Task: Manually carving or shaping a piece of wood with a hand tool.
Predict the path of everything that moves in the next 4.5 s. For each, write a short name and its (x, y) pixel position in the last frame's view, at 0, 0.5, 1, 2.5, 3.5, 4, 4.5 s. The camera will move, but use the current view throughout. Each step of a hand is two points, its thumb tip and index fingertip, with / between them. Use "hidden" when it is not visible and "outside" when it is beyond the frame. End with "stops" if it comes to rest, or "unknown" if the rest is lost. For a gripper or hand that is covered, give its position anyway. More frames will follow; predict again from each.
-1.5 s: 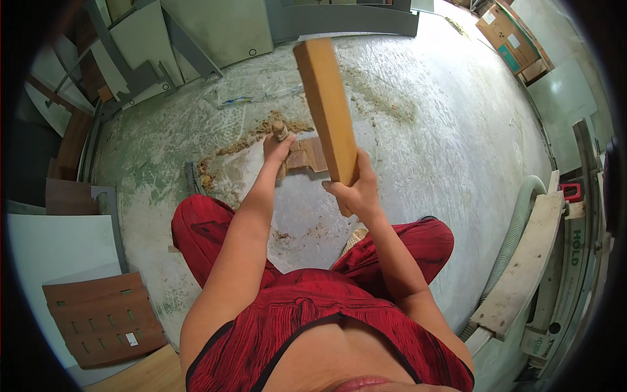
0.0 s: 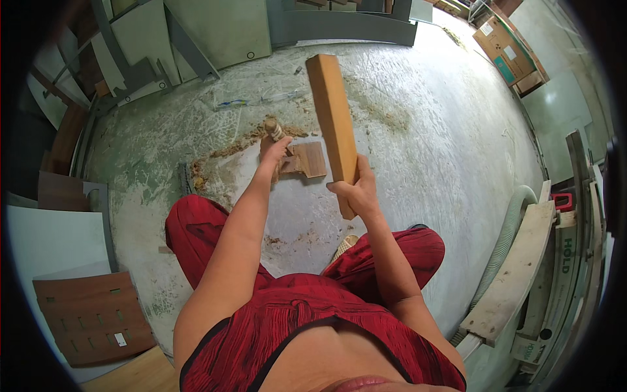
long wooden striking block: (335, 132) (346, 124) (335, 131) (327, 152) (355, 177) (349, 186) (351, 184)
wooden-handled chisel: (278, 138) (300, 142) (302, 144) (303, 147) (270, 155) (277, 177) (290, 147)
notched brown wood workpiece: (296, 160) (296, 160) (296, 160) (296, 160) (296, 160) (305, 161) (312, 146)
left hand: (288, 141)/(285, 143) (312, 142)/(307, 137) (314, 146)/(309, 139) (318, 142)/(313, 140) (279, 162)/(270, 159) (287, 172)/(283, 173) (299, 144)/(297, 145)
right hand: (331, 185)/(344, 157) (334, 190)/(354, 160) (332, 189)/(348, 164) (338, 192)/(354, 167) (349, 195)/(366, 187) (345, 209)/(360, 197) (347, 204)/(358, 197)

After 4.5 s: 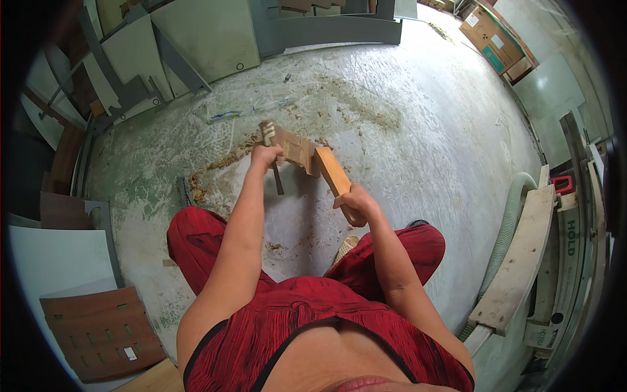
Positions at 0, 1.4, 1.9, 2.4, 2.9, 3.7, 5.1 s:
long wooden striking block: (338, 183) (333, 188) (331, 150) (337, 129) (335, 132) (346, 144) (304, 139)
wooden-handled chisel: (271, 155) (280, 151) (292, 155) (291, 157) (288, 156) (286, 148) (278, 157)
notched brown wood workpiece: (293, 150) (304, 176) stops
left hand: (281, 150)/(278, 151) (291, 149)/(285, 149) (302, 157)/(296, 152) (303, 159)/(297, 153) (299, 159)/(295, 154) (299, 148)/(293, 148) (288, 159)/(283, 155)
right hand: (336, 204)/(347, 195) (331, 206)/(345, 197) (330, 193)/(346, 167) (333, 199)/(351, 161) (326, 204)/(343, 169) (344, 190)/(355, 168) (321, 202)/(333, 171)

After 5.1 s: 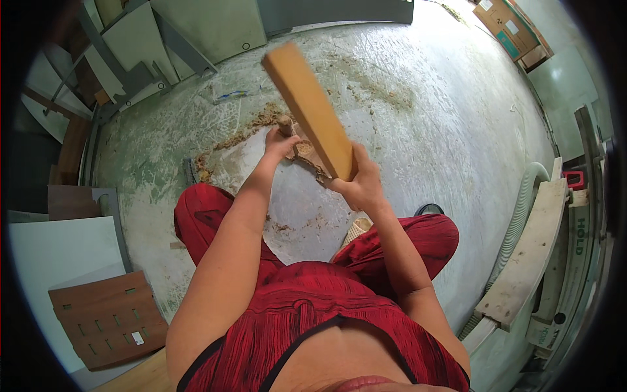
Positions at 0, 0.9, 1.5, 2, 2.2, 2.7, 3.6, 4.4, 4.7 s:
long wooden striking block: (312, 116) (308, 138) (330, 127) (316, 133) (317, 133) (303, 145) (301, 145) (361, 130) (358, 131)
wooden-handled chisel: (288, 135) (288, 142) (282, 135) (279, 136) (281, 135) (277, 140) (285, 146) (318, 151) (328, 162)
left hand: (299, 138)/(293, 134) (298, 137)/(296, 138) (290, 135)/(288, 137) (289, 136)/(287, 141) (291, 135)/(289, 141) (293, 133)/(289, 131) (302, 136)/(299, 131) (321, 151)/(318, 140) (330, 166)/(329, 158)
right hand: (329, 182)/(342, 150) (330, 194)/(341, 164) (339, 181)/(351, 149) (333, 188)/(347, 151) (335, 188)/(346, 155) (327, 191)/(335, 159) (327, 187)/(337, 157) (355, 170)/(365, 155) (354, 176)/(363, 158)

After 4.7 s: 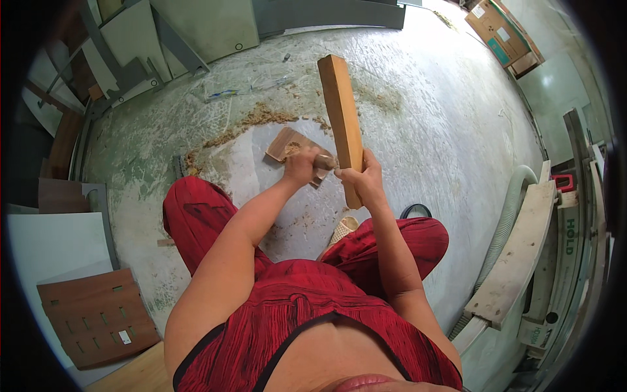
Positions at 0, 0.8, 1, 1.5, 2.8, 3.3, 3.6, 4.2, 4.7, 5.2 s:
long wooden striking block: (344, 127) (340, 129) (346, 125) (343, 158) (365, 144) (340, 148) (335, 150) (345, 145) (339, 145) (342, 163)
wooden-handled chisel: (313, 160) (319, 165) (319, 160) (317, 154) (291, 135) (274, 135) (279, 137) (316, 173) (315, 170) (315, 160)
left hand: (316, 164)/(315, 156) (320, 168)/(322, 161) (321, 164)/(321, 155) (322, 157)/(319, 151) (299, 139)/(294, 133) (280, 137)/(277, 138) (288, 141)/(282, 137) (319, 173)/(320, 169) (320, 171)/(321, 166) (321, 162)/(320, 157)
right hand: (339, 171)/(349, 154) (339, 174)/(347, 154) (342, 174)/(352, 150) (338, 196)/(351, 179) (340, 191)/(356, 172) (329, 191)/(341, 171) (327, 193)/(341, 171) (335, 189)/(347, 168) (332, 191)/(344, 168) (335, 199)/(349, 182)

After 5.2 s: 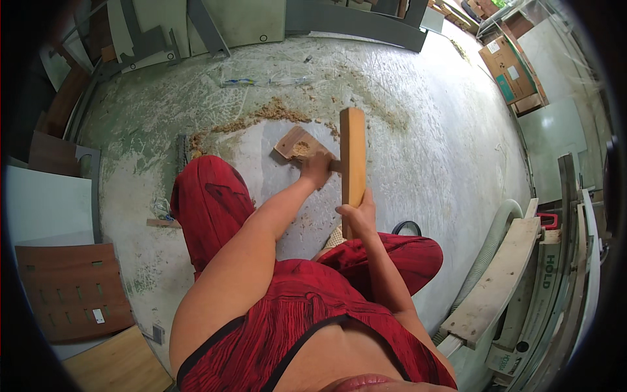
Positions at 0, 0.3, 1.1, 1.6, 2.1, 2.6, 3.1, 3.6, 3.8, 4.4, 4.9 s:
long wooden striking block: (354, 171) (399, 159) (357, 166) (350, 161) (349, 160) (352, 159) (373, 150) (378, 150) (338, 161) (371, 155) (390, 165)
wooden-handled chisel: (323, 164) (324, 159) (314, 146) (282, 132) (291, 135) (300, 138) (308, 141) (315, 148) (314, 155) (325, 161) (324, 156)
left hand: (329, 166)/(329, 162) (330, 164)/(330, 156) (317, 148)/(316, 140) (290, 134)/(286, 135) (299, 139)/(294, 134) (308, 145)/(304, 132) (315, 148)/(312, 136) (319, 154)/(320, 146) (326, 161)/(326, 152) (328, 163)/(329, 157) (327, 161)/(328, 152)
right hand: (342, 204)/(357, 190) (355, 198)/(373, 186) (343, 200)/(352, 188) (337, 198)/(349, 186) (338, 198)/(351, 184) (340, 199)/(354, 181) (342, 200)/(366, 175) (337, 201)/(359, 178) (332, 203)/(350, 179) (351, 192)/(363, 179) (350, 197)/(370, 185)

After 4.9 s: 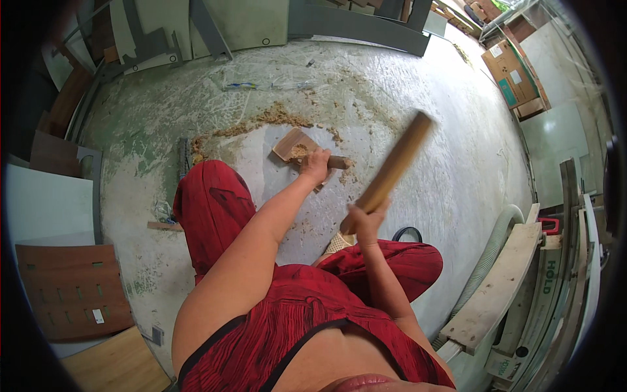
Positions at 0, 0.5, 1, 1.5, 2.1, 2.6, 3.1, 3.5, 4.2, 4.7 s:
long wooden striking block: (390, 171) (350, 174) (360, 171) (357, 166) (357, 166) (352, 173) (345, 175) (348, 170) (340, 167) (336, 165)
wooden-handled chisel: (324, 162) (320, 159) (309, 151) (318, 157) (319, 166) (317, 161) (310, 151) (260, 132) (280, 140) (273, 137)
left hand: (327, 167)/(328, 157) (322, 164)/(324, 156) (313, 155)/(311, 145) (318, 160)/(320, 151) (321, 169)/(322, 161) (322, 163)/(320, 156) (313, 156)/(310, 145) (274, 127)/(265, 127) (289, 145)/(284, 144) (284, 138)/(279, 138)
right hand: (350, 204)/(369, 192) (338, 208)/(355, 194) (347, 200)/(356, 190) (342, 199)/(353, 188) (343, 201)/(356, 187) (337, 209)/(352, 194) (334, 209)/(345, 196) (335, 203)/(346, 192) (330, 202)/(343, 186) (326, 200)/(340, 186)

